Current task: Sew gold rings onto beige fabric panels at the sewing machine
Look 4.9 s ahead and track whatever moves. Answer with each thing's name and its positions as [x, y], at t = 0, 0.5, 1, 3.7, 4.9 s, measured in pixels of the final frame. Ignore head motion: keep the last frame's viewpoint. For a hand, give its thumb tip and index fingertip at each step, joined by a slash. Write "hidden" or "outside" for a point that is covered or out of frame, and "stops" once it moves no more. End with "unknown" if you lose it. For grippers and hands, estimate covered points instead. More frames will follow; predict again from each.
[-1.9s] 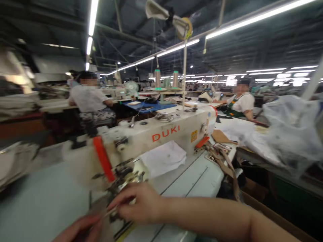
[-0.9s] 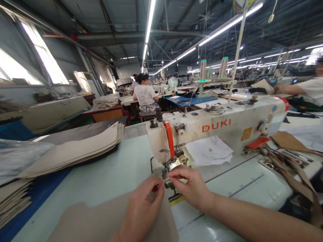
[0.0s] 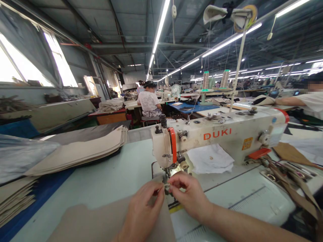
gold ring with fabric tab: [167, 186] [169, 185] [167, 187] [160, 199] [164, 187]
left hand: [163, 190]/[165, 192] [166, 193]/[170, 195] [167, 188]/[165, 190] [169, 199]/[161, 197] [165, 190]/[160, 191]
right hand: [172, 188]/[168, 185] [173, 188]/[168, 184] [167, 187]/[168, 186] [161, 209]/[168, 197] [164, 191]/[168, 194]

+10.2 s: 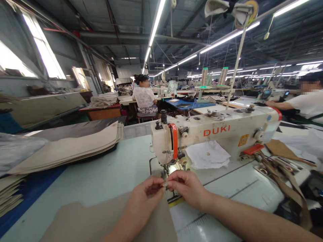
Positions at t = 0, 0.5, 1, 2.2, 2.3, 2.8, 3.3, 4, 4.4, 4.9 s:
beige fabric panel: [103, 220] [103, 220] [103, 220] [112, 240] [117, 238] [118, 235] [122, 238] [122, 237] [127, 232] [128, 229]
left hand: [166, 188]/[166, 186] [164, 189]/[166, 190] [165, 189]/[168, 190] [160, 213]/[160, 188] [163, 212]/[162, 187] [165, 190]/[166, 186] [167, 186]/[169, 189] stops
right hand: [166, 185]/[166, 187] [168, 186]/[166, 187] [169, 186]/[168, 190] [174, 185]/[173, 187] [174, 186]/[173, 187] [172, 185]/[173, 187] [171, 184]/[173, 187] [185, 202]/[184, 204] [183, 204]/[179, 202] [175, 208]/[177, 201]

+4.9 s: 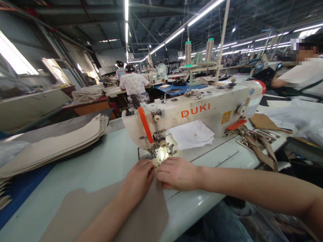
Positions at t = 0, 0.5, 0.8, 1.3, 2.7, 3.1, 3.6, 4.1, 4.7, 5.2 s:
beige fabric panel: [110, 212] [113, 204] [114, 202] [118, 197] [117, 197] [118, 196] [116, 198] [111, 202] [109, 203] [111, 201]

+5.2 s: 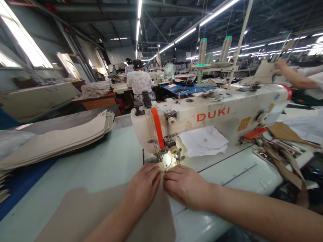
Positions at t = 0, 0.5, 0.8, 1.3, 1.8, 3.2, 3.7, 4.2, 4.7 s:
beige fabric panel: [112, 212] [112, 213] [108, 218] [110, 210] [120, 191] [117, 198] [119, 196] [125, 187] [118, 195]
left hand: [160, 172]/[162, 176] [160, 173]/[163, 176] [160, 173]/[163, 176] [160, 170]/[164, 169] [158, 166]/[162, 164] [159, 167]/[162, 164] [159, 170]/[161, 165] [159, 167]/[160, 162] [158, 165]/[159, 162]
right hand: [165, 191]/[168, 192] [166, 191]/[168, 190] [165, 188]/[167, 187] [165, 181]/[166, 179] [164, 176]/[165, 174] [165, 175]/[164, 173] [165, 180]/[166, 180] [164, 177]/[165, 176] [165, 177]/[165, 177]

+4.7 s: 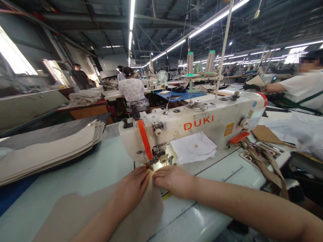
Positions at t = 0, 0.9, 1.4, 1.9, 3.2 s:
beige fabric panel: [106, 212] outside [18, 224] [19, 160] outside
left hand: [149, 176]/[151, 172] [135, 222]/[142, 200] unknown
right hand: [157, 188]/[157, 188] [150, 208]/[145, 208] [152, 209]/[146, 215] [155, 204]/[151, 209] [157, 209]/[151, 209]

